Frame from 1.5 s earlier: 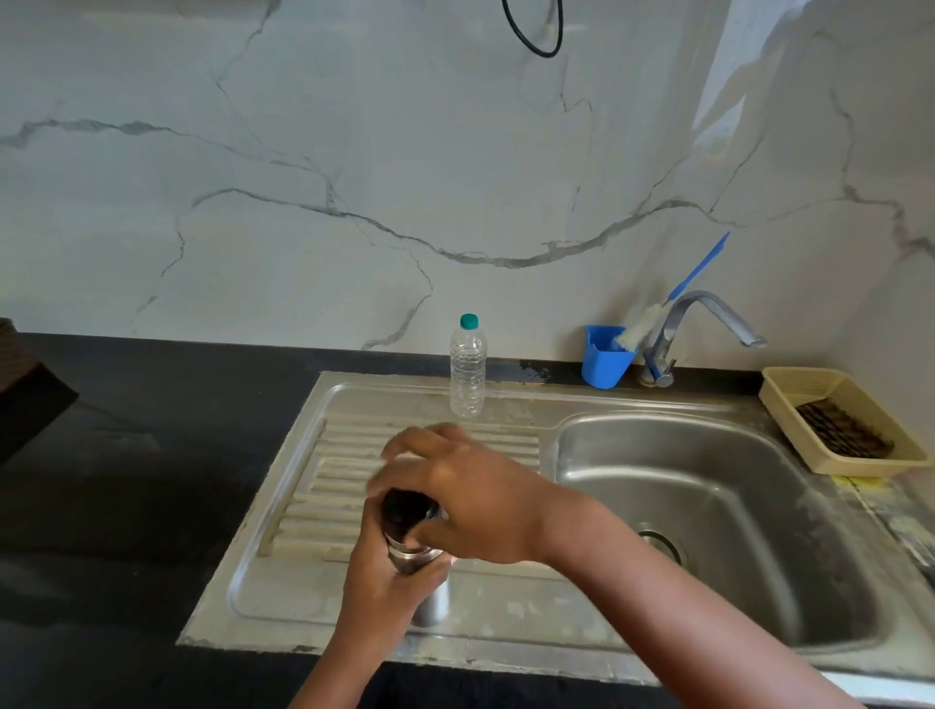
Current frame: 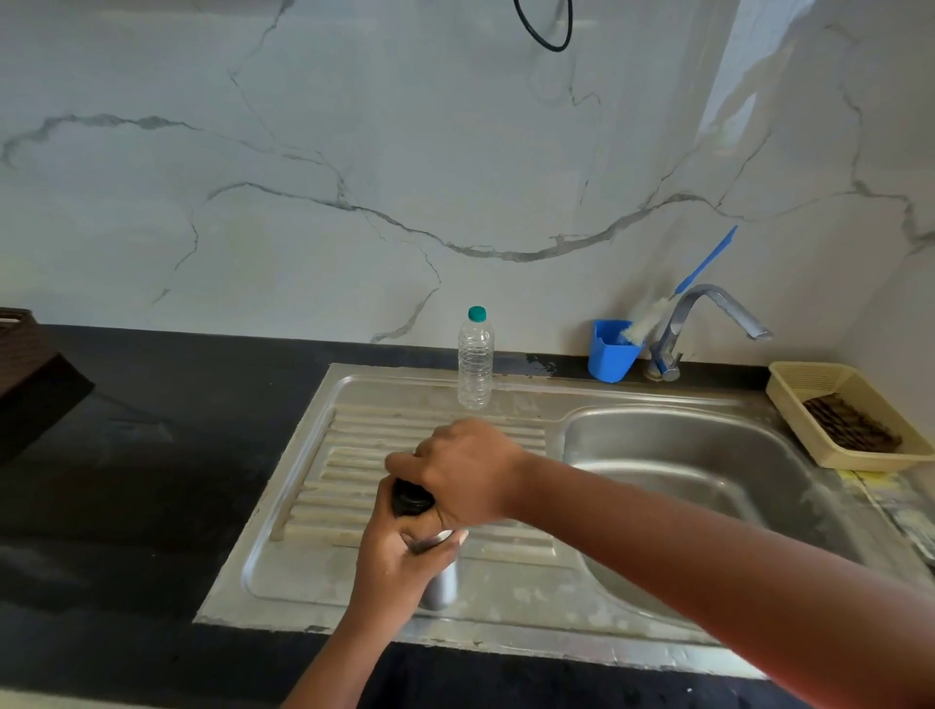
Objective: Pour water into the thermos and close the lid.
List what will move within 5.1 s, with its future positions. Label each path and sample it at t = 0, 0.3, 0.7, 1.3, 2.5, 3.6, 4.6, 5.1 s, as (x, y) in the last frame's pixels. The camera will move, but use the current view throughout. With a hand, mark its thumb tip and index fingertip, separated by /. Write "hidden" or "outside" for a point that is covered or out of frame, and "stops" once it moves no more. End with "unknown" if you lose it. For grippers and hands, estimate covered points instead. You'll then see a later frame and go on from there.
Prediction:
steel thermos cup lid: (519, 474) (519, 474) (506, 486) (509, 481) (411, 491) (410, 501) (412, 497) (426, 497)
left hand: (466, 538)/(438, 486) (458, 523)/(433, 487) (465, 538)/(426, 480) (463, 538)/(423, 479) (475, 541)/(424, 471) (465, 542)/(422, 486) (464, 526)/(443, 499) (473, 529)/(419, 486)
right hand: (399, 527)/(415, 471) (380, 484)/(427, 476) (479, 433)/(494, 441) (517, 487)/(503, 453) (377, 527)/(430, 466) (395, 503)/(402, 453) (377, 480)/(408, 470) (441, 512)/(378, 472)

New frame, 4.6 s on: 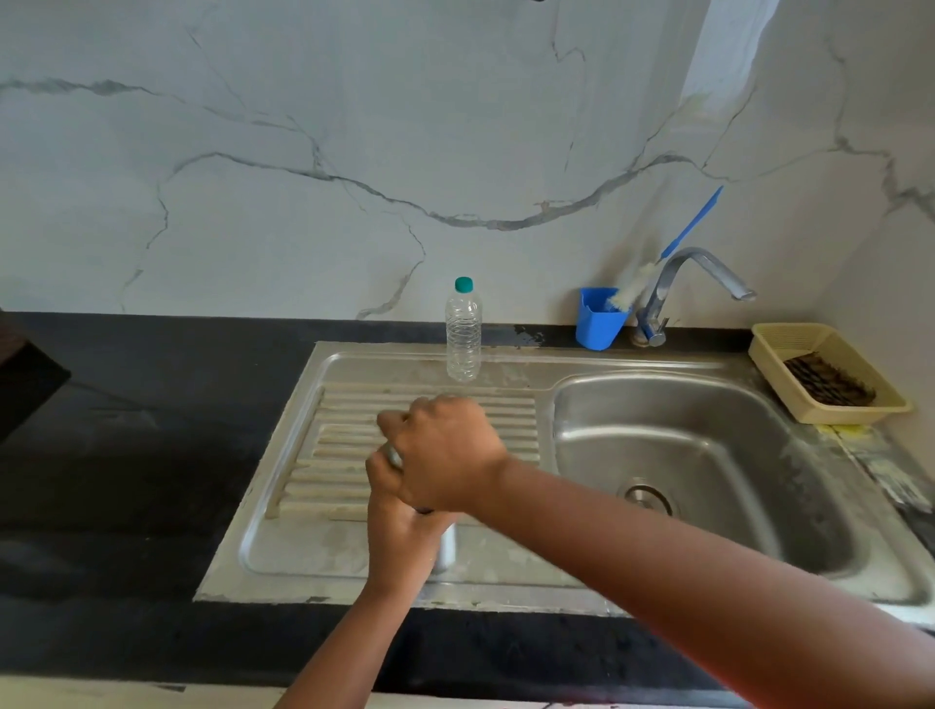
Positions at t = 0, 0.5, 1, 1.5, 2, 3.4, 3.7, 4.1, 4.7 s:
stainless steel thermos body: (435, 532) (433, 523) (434, 524) (432, 525) (433, 529) (429, 519) (443, 513) (509, 402) (522, 330)
steel thermos cup lid: (406, 465) (421, 464) (421, 472) (421, 464) (414, 469) (415, 457) (436, 451) (513, 342) (521, 280)
left hand: (460, 493)/(437, 467) (468, 494)/(413, 455) (468, 496)/(414, 458) (470, 525)/(405, 466) (459, 524)/(436, 506) (440, 544)/(406, 492) (449, 537)/(420, 484) (509, 419)/(494, 371) (530, 335)/(516, 311)
right hand: (370, 450)/(401, 439) (436, 478)/(371, 442) (388, 438)/(422, 408) (400, 485)/(381, 414) (372, 444)/(397, 428) (429, 542)/(435, 475) (441, 526)/(446, 473) (505, 414)/(515, 384) (519, 337)/(527, 315)

